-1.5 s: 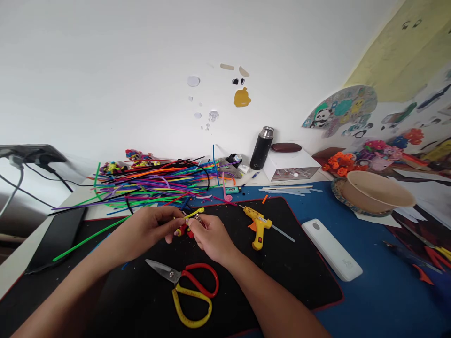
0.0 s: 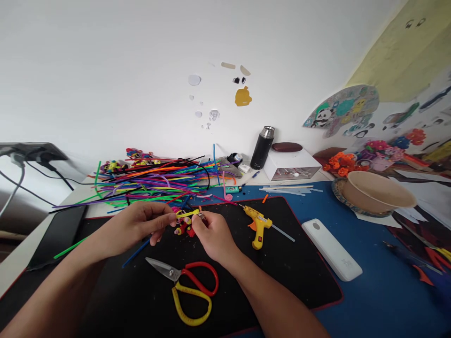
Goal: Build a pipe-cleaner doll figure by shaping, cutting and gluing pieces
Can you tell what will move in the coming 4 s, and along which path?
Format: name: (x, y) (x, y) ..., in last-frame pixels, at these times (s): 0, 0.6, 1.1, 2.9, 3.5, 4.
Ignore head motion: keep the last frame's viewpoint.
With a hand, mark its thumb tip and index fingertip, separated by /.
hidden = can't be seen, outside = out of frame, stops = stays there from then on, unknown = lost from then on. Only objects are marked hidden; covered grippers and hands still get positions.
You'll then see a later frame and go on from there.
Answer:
small folded yellow pipe cleaner piece: (197, 212) (197, 214) (193, 204) (194, 206) (198, 210) (197, 211)
left hand: (179, 216)/(169, 232) (180, 218)/(170, 233) (178, 215)/(174, 222) (188, 217)/(183, 231) (190, 222)/(185, 232) (191, 221)/(184, 232)

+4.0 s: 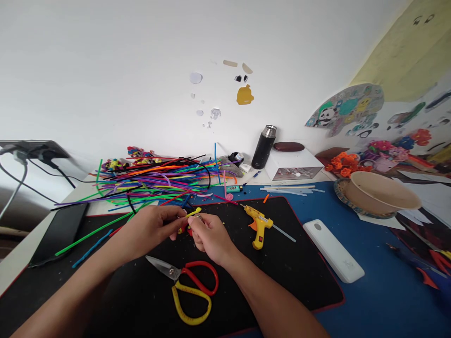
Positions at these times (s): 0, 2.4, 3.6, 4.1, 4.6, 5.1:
small folded yellow pipe cleaner piece: (198, 210) (197, 206) (198, 210) (197, 212) (195, 216) (187, 209)
left hand: (191, 220)/(185, 232) (185, 216)/(184, 219) (190, 217)/(180, 235) (189, 218)/(182, 235) (191, 223)/(191, 231) (184, 214)/(180, 227)
right hand: (185, 215)/(196, 231) (182, 221)/(189, 237) (199, 206)/(198, 212) (198, 208)/(198, 214) (197, 210)/(198, 216) (196, 203)/(191, 212)

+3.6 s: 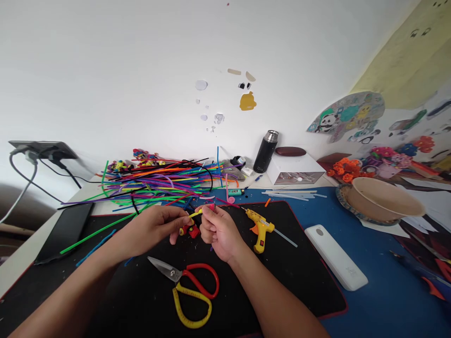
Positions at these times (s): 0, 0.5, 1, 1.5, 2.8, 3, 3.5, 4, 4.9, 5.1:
scissors with red and yellow handles: (184, 280) (184, 280) (184, 280) (184, 280) (184, 282) (185, 281) (187, 296) (197, 264) (194, 265) (189, 265)
long yellow pipe cleaner: (192, 215) (191, 216) (192, 219) (185, 213) (172, 208) (172, 207) (171, 205) (171, 207) (176, 209) (177, 213)
small folded yellow pipe cleaner piece: (201, 211) (200, 214) (197, 217) (190, 210) (176, 205) (175, 205) (174, 203) (173, 206) (179, 208) (179, 212)
left hand: (193, 219)/(182, 236) (192, 219)/(185, 236) (193, 224)/(193, 232) (188, 215)/(182, 228) (174, 211)/(171, 222) (173, 212)/(170, 222) (172, 210)/(169, 220) (171, 210)/(170, 220) (172, 212)/(172, 218) (174, 216)/(173, 221)
right hand: (202, 207)/(201, 213) (201, 209)/(201, 216) (200, 211)/(200, 217) (199, 205)/(194, 213) (195, 303)/(194, 275) (195, 304)/(192, 277) (180, 331)/(185, 287) (196, 272)/(192, 261) (193, 261)/(185, 265) (184, 263)/(183, 264)

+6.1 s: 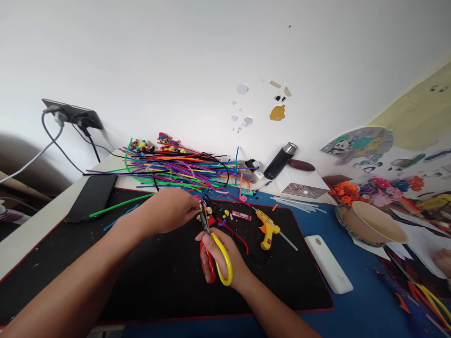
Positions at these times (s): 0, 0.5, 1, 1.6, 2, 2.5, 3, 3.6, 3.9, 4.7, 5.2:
scissors with red and yellow handles: (209, 238) (203, 246) (200, 248) (199, 262) (198, 262) (195, 269) (196, 273) stops
small folded yellow pipe cleaner piece: hidden hidden hidden hidden hidden hidden hidden (214, 195) (214, 193) (225, 196) (227, 196)
left hand: (196, 208)/(188, 217) (189, 215)/(186, 225) (186, 219)/(184, 227) (179, 202)/(181, 204) (194, 213)/(195, 215) (198, 213)/(199, 215) (200, 205)/(196, 207) (218, 192)/(210, 203) (217, 190)/(208, 202) (230, 196)/(218, 206) (233, 195)/(218, 205)
right hand: (203, 234)/(197, 242) (195, 244)/(193, 253) (187, 252)/(190, 253) (184, 274)/(189, 271) (198, 277)/(198, 263) (198, 279)/(195, 264) (197, 283)/(194, 266) (225, 196)/(219, 197) (219, 196)/(216, 196) (226, 200)/(222, 198) (227, 198)/(223, 196)

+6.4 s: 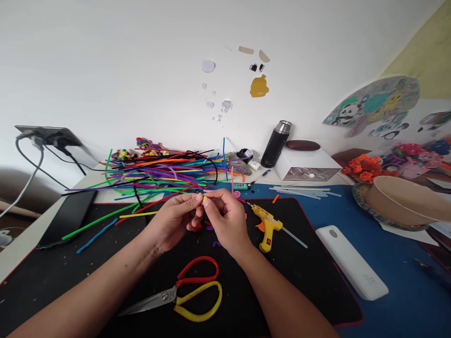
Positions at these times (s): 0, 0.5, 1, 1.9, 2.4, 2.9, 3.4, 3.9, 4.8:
right hand: (204, 199)/(204, 199) (204, 196)/(204, 200) (203, 196)/(198, 195) (208, 191)/(199, 195) (203, 196)/(198, 194) stops

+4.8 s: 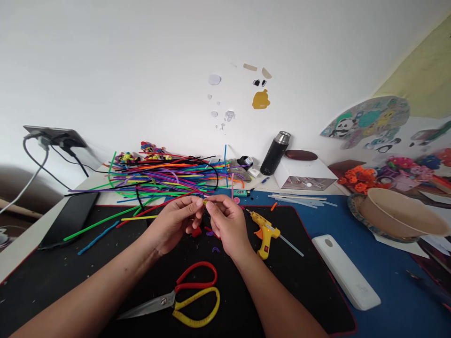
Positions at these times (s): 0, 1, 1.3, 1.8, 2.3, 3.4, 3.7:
scissors with red and yellow handles: (176, 298) (174, 302) (179, 299) (187, 291) (194, 286) (209, 248) (206, 249)
small folded yellow pipe cleaner piece: (205, 201) (182, 185) (176, 181) (170, 177) (167, 175) (178, 184) (182, 187)
left hand: (206, 200)/(198, 213) (180, 181)/(181, 195) (173, 177)/(179, 189) (168, 174)/(169, 193) (164, 170)/(165, 190) (180, 184)/(182, 186) (184, 187)/(184, 188)
right hand: (207, 201)/(205, 203) (171, 328)/(175, 285) (190, 309)/(184, 285) (195, 316)/(185, 285) (188, 306)/(191, 290) (236, 242)/(199, 226) (221, 244)/(194, 230)

